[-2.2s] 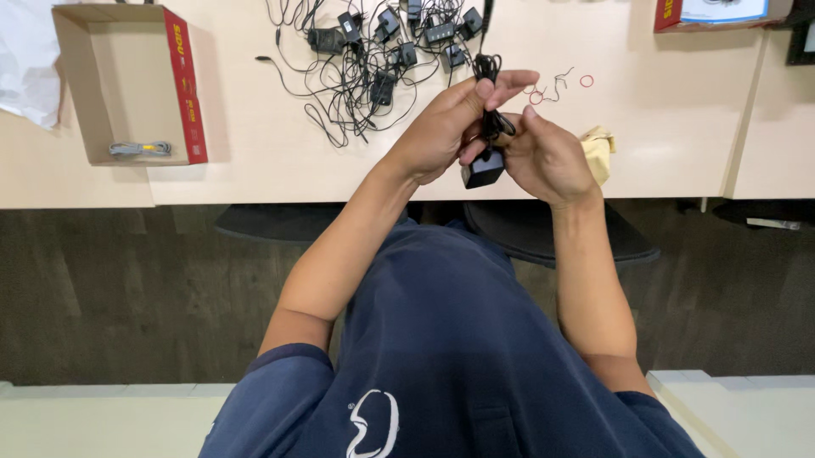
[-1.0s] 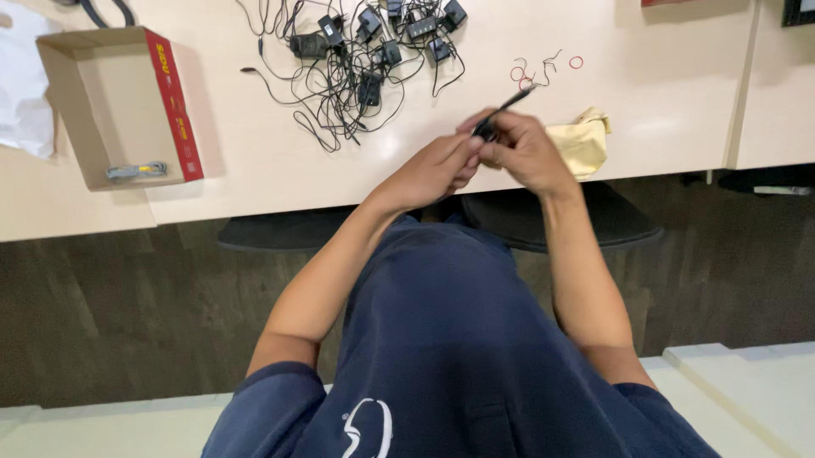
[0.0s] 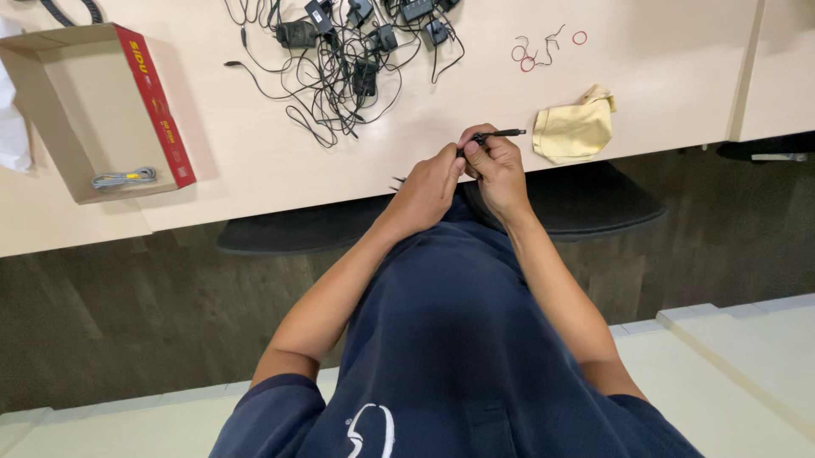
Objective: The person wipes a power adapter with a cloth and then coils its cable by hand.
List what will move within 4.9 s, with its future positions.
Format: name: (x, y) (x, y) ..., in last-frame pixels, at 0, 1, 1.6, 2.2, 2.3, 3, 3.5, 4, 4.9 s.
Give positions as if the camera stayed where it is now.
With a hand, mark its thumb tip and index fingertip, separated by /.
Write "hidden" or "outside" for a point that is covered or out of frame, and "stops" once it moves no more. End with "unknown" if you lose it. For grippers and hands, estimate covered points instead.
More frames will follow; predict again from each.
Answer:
black power adapter with cable: (458, 154) (449, 149) (475, 126) (465, 142) (464, 143) (468, 160) (463, 141) (456, 132) (478, 142)
black twist tie: (554, 36) (545, 36) (524, 90) (464, 131) (455, 133) (455, 147) (456, 143) (458, 139) hidden
left hand: (464, 159)/(457, 164) (452, 152)/(453, 168) (477, 133)/(471, 139) (469, 154)/(459, 157) (469, 156)/(457, 159) (465, 165)/(462, 176) (452, 149)/(458, 169) (445, 135)/(451, 152) (478, 146)/(469, 139)
right hand: (468, 141)/(463, 145) (548, 47)/(548, 45) (532, 101)/(530, 97) (481, 144)/(479, 146) (479, 144)/(477, 148) (477, 161)/(468, 133) (470, 144)/(473, 135) (465, 139)/(471, 137) (494, 140)/(496, 142)

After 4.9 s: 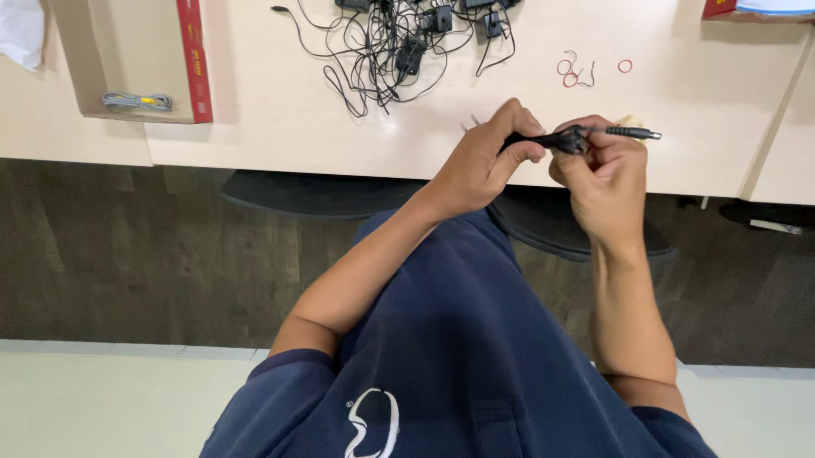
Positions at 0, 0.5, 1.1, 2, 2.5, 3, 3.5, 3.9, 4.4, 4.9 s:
black power adapter with cable: (537, 140) (525, 181) (523, 167) (526, 156) (535, 156) (514, 155) (527, 169) (533, 155) (515, 192) (514, 165)
black twist tie: hidden hidden (528, 162) (536, 148) (539, 146) (542, 145) (542, 153) (538, 153) (534, 154) (529, 154)
left hand: (538, 143)/(529, 135) (530, 194)/(530, 181) (513, 154)/(512, 165) (523, 145)/(520, 154) (527, 157)/(521, 151) (527, 145)/(523, 139) (526, 149)/(529, 157) (529, 162)/(522, 158) (517, 184)/(516, 175) (514, 148)/(520, 141)
right hand: (554, 141)/(554, 144) (547, 182)/(549, 186) (532, 167)/(539, 160) (544, 142)/(547, 144) (549, 160)/(542, 153) (563, 146)/(566, 137) (552, 152)/(561, 147) (551, 153)/(560, 151) (529, 188)/(526, 180) (556, 155)/(556, 138)

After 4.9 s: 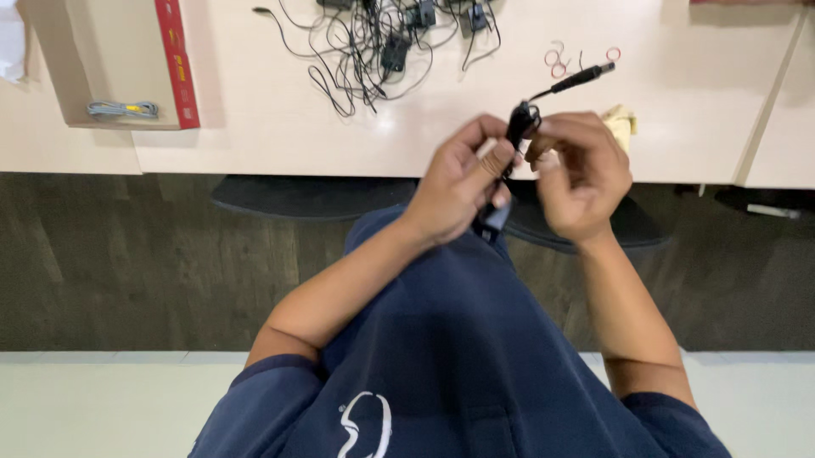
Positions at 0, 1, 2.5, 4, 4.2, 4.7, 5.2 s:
black power adapter with cable: (507, 163) (499, 160) (518, 155) (523, 169) (505, 179) (513, 150) (518, 147)
left hand: (505, 146)/(512, 138) (515, 169)/(515, 165) (518, 165)/(504, 159) (515, 169)/(505, 159) (521, 187)/(513, 176) (512, 152)/(500, 151) (518, 153)/(504, 150)
right hand: (548, 152)/(547, 135) (539, 168)/(530, 165) (527, 160)/(545, 156) (535, 167)/(534, 166) (540, 178)/(526, 173) (528, 148)/(544, 144) (532, 147)/(538, 147)

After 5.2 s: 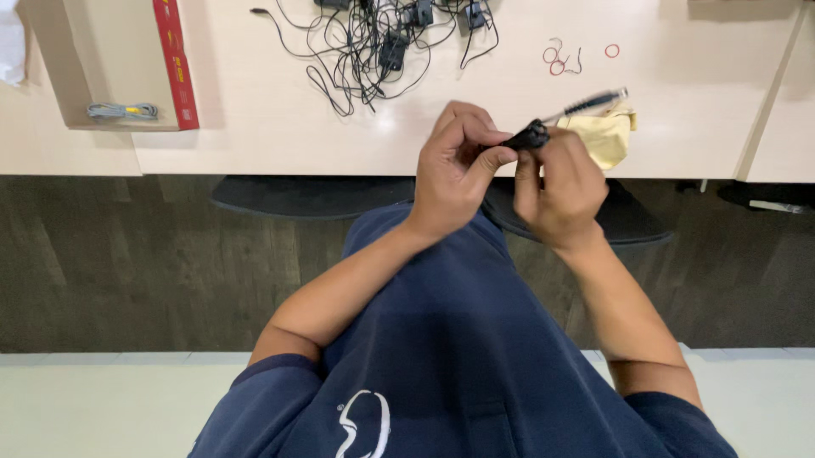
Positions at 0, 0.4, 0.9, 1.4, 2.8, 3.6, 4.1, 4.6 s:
black power adapter with cable: (512, 142) (512, 150) (508, 161) (512, 156) (518, 123) (524, 120) (455, 141) (346, 119)
left hand: (512, 149)/(498, 146) (516, 157)/(507, 150) (503, 141)/(500, 149) (511, 162)/(496, 158) (517, 138)/(507, 134) (477, 125)/(469, 71) (416, 152)/(412, 111) (302, 138)/(303, 109)
right hand: (526, 143)/(532, 143) (520, 159)/(523, 158) (529, 147)/(537, 144) (530, 156)/(532, 154) (529, 137)/(534, 117) (615, 106)/(573, 91) (449, 148)/(440, 117) (415, 97)/(400, 80)

